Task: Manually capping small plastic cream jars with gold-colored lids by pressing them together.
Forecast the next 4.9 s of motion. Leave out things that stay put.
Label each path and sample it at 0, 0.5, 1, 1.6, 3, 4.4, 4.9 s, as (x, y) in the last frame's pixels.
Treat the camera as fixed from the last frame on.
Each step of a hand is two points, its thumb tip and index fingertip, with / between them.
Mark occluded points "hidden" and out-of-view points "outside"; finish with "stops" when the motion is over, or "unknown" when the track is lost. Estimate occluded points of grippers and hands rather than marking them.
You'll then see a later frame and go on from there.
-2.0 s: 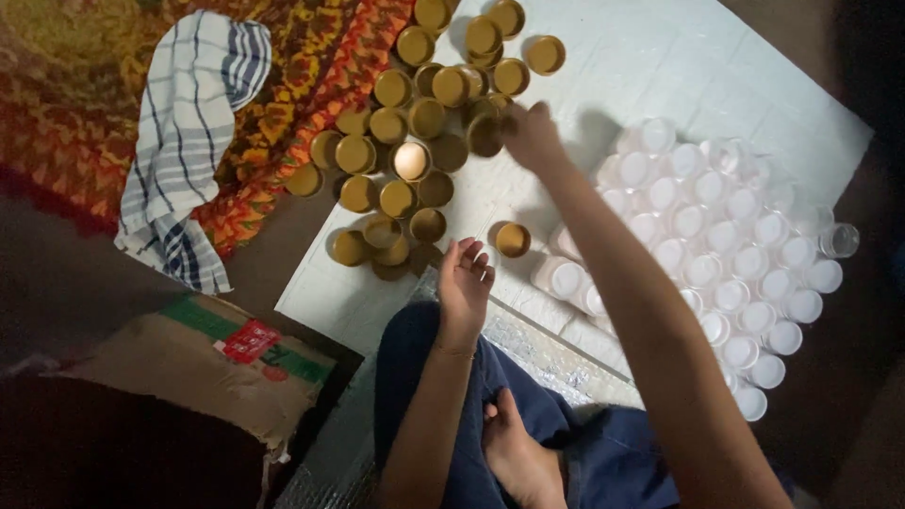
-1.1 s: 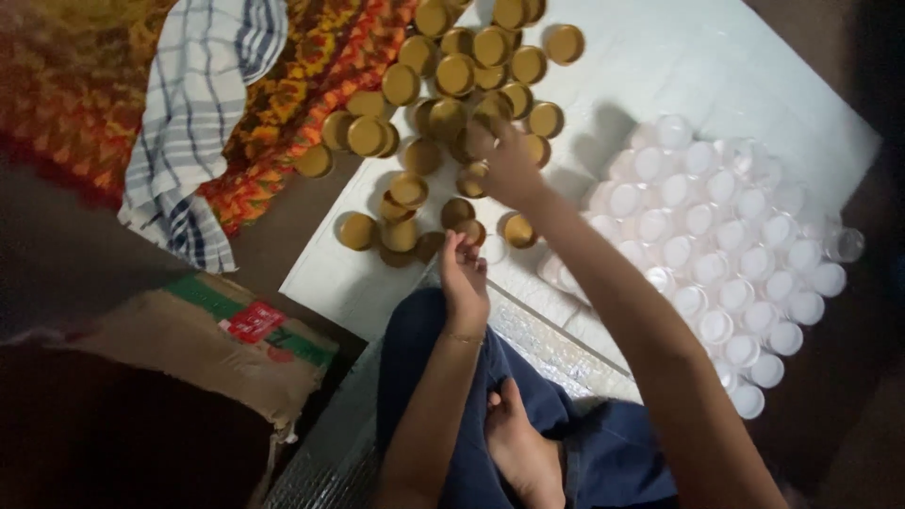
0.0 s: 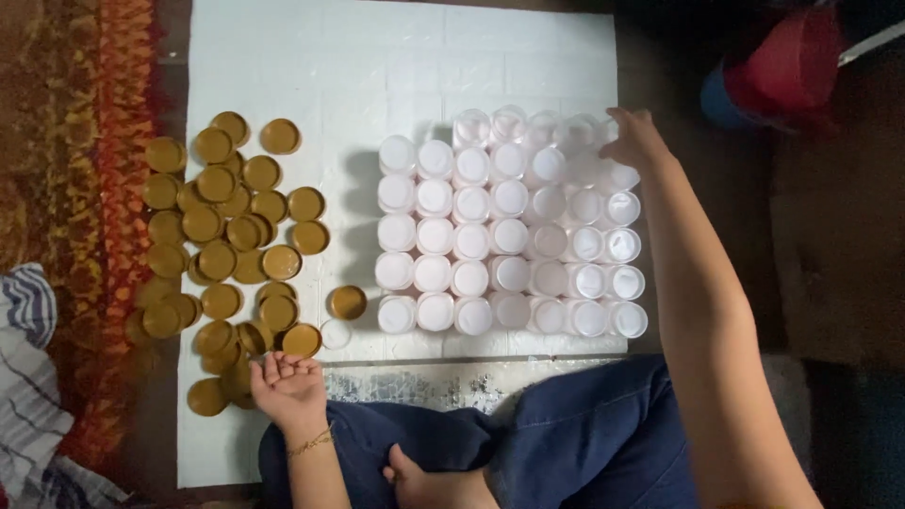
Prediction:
small translucent plastic jar: (612, 133) (646, 129) (503, 431) (465, 413) (481, 417) (480, 407) (477, 402)
white plastic inner lid: (335, 334) (335, 334) (335, 334) (335, 325) (477, 406) (478, 398) (474, 391)
left hand: (252, 364)/(267, 368) (251, 361)/(268, 356) (256, 347)/(267, 345) (349, 332)/(328, 303) (492, 420)/(469, 385) (469, 384)/(461, 386) (466, 388)/(459, 388)
right hand: (605, 157)/(609, 113) (642, 155)/(643, 118) (512, 437)/(500, 396) (468, 420)/(468, 383) (490, 405)/(499, 384) (484, 390)/(490, 378) (481, 386)/(490, 379)

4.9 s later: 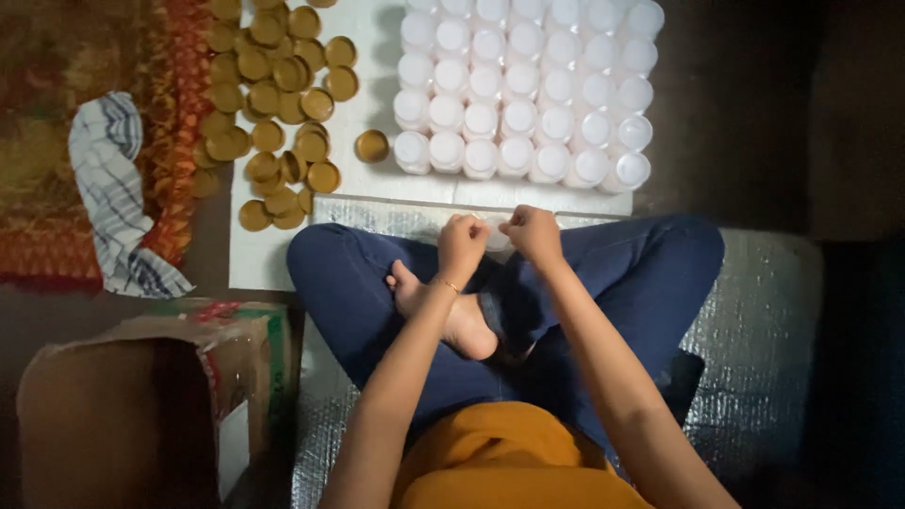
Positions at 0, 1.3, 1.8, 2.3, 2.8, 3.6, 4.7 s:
open cardboard box: (156, 407) (156, 407) (134, 425) (89, 447) (118, 407) stops
left hand: (487, 232)/(482, 232) (283, 169)/(253, 184) (253, 338)/(214, 326) (235, 301)/(172, 290) (344, 183)/(322, 166) (338, 222)/(330, 207) (334, 182)/(295, 175)
right hand: (502, 232)/(512, 229) (500, 212)/(525, 203) (504, 215)/(523, 211) (504, 206)/(526, 199) (496, 228)/(517, 224) (484, 226)/(505, 224) (485, 222)/(505, 221)

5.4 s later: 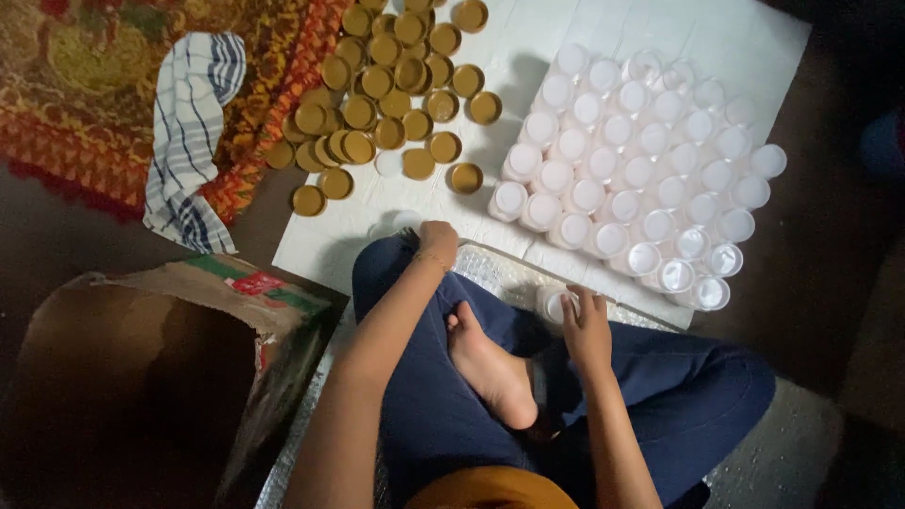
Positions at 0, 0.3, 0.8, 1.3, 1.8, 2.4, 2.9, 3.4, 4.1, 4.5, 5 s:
small translucent plastic jar: (554, 303) (554, 305) (562, 315) (873, 190) (798, 134) (765, 138) stops
small translucent plastic jar: (740, 112) (740, 112) (740, 112) (740, 112) (740, 112) (740, 112) (751, 120) (682, 255) (559, 320) (560, 322) (550, 310)
white plastic inner lid: (560, 305) (559, 308) (681, 269) (854, 213) (790, 143) hidden hidden (764, 134) stops
left hand: (453, 241)/(443, 240) (448, 243)/(450, 244) (442, 261)/(414, 231) (434, 259)/(411, 251) (434, 269)/(409, 262) (432, 269)/(407, 261) (436, 268)/(411, 260) (415, 229)/(417, 226) (396, 197)/(394, 188) (448, 138)/(428, 90) (333, 167)/(328, 154)
right hand: (566, 298)/(569, 291) (563, 299)/(569, 289) (549, 335)/(559, 307) (842, 224)/(865, 189) (779, 153)/(799, 124) (769, 144)/(783, 104) (750, 140)/(769, 104) (684, 282)/(707, 235) (555, 335)/(569, 303) (478, 343)/(474, 328) (543, 335)/(567, 294)

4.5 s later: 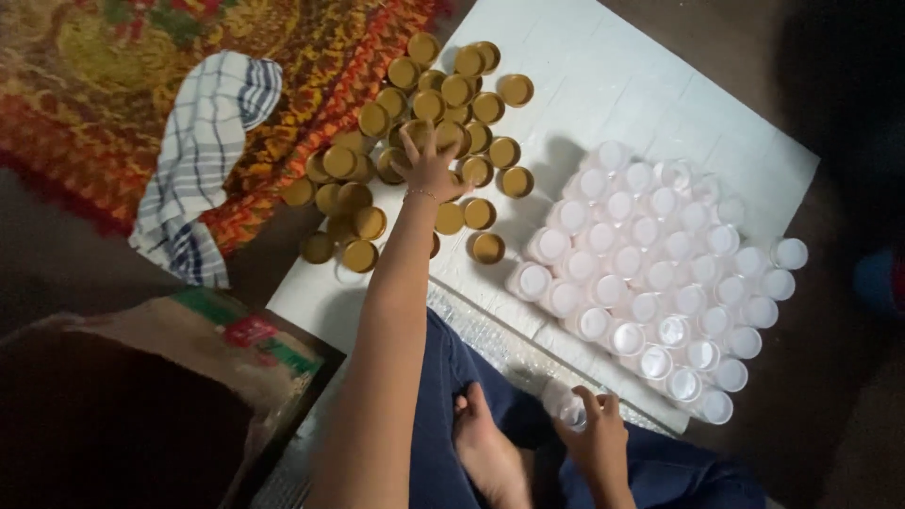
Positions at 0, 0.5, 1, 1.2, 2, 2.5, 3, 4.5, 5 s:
small translucent plastic jar: (566, 404) (557, 390) (562, 401) (565, 400) (577, 408) (563, 392) (565, 391) (562, 394) (547, 382)
white plastic inner lid: hidden hidden (332, 253) (341, 267) (574, 397) (561, 386) (562, 383) (559, 386) (545, 377)
left hand: (472, 187)/(459, 135) (351, 205)/(347, 191) (355, 271)/(339, 248) (339, 283)/(339, 251) (574, 394)/(569, 380) (555, 374)/(544, 357) (557, 383)/(552, 366) (539, 378)/(548, 373) (525, 346)/(523, 341)
right hand: (477, 412)/(473, 394) (545, 413)/(576, 374) (551, 426)/(591, 387) (557, 429)/(599, 393) (573, 413)/(583, 396) (573, 401)/(579, 394) (576, 396)/(582, 391) (580, 386)/(572, 387) (561, 393)/(564, 401)

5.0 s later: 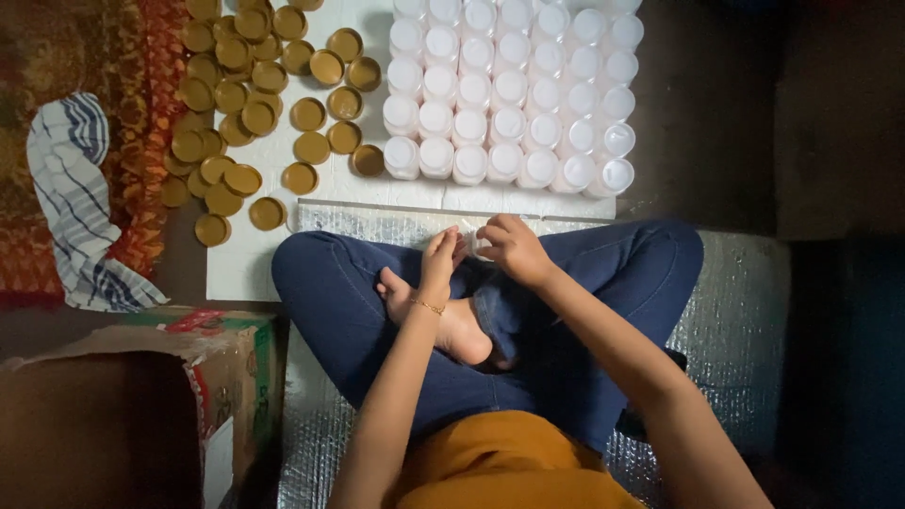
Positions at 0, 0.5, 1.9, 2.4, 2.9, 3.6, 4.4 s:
small translucent plastic jar: (474, 245) (482, 247) outside outside hidden hidden outside
small translucent plastic jar: outside outside outside outside outside outside (468, 231)
white plastic inner lid: (475, 243) (483, 245) outside outside hidden hidden outside
left hand: (452, 229)/(455, 227) (454, 229)/(453, 229) (447, 236)/(457, 235) (446, 237)/(458, 239) (442, 236)/(456, 239) (437, 231)/(445, 227) (307, 199)/(280, 225)
right hand: (482, 245)/(490, 251) (480, 268)/(479, 231) outside (583, 15)/outside outside outside (464, 245)/(481, 209)

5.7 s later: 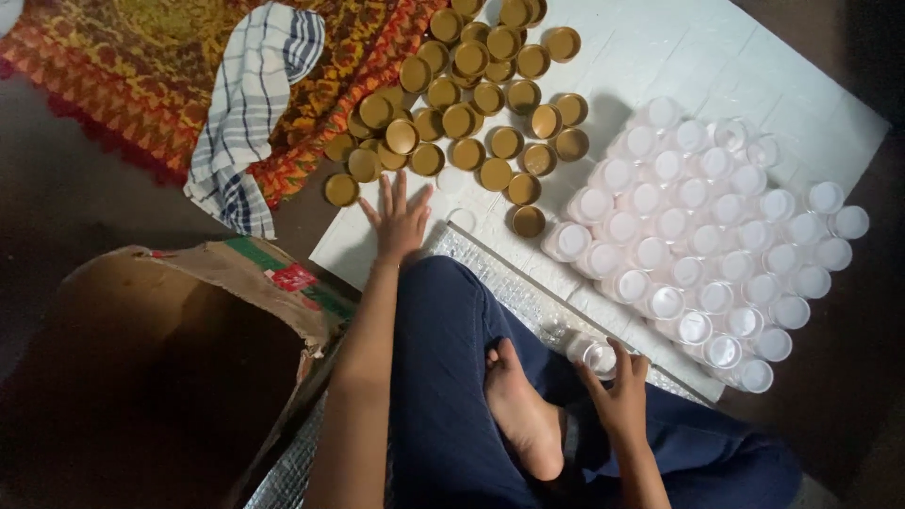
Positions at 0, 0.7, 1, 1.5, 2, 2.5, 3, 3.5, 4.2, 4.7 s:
small translucent plastic jar: (593, 355) (589, 354) (588, 350) (586, 351) (579, 345) (575, 336) (576, 338) (572, 333) (574, 341) (574, 333)
white plastic inner lid: (450, 181) hidden hidden hidden (443, 183) (554, 293) (581, 336) (580, 334) (582, 340) (580, 332)
gold lid: (426, 160) (441, 122) stops
left hand: (429, 210)/(429, 186) (463, 189)/(473, 167) (460, 173)/(455, 149) (465, 181)/(460, 173) (465, 197)/(469, 190) (550, 286)/(540, 279) (572, 324)/(560, 323) (575, 326)/(565, 318) stops
right hand: (579, 368)/(610, 341) (574, 366)/(606, 339) (575, 366)/(608, 335) (573, 365)/(607, 333) (574, 365)/(606, 337) (608, 353)/(618, 343) (590, 346)/(602, 336) (585, 341)/(595, 332) (590, 347)/(595, 343) (592, 327)/(593, 334)

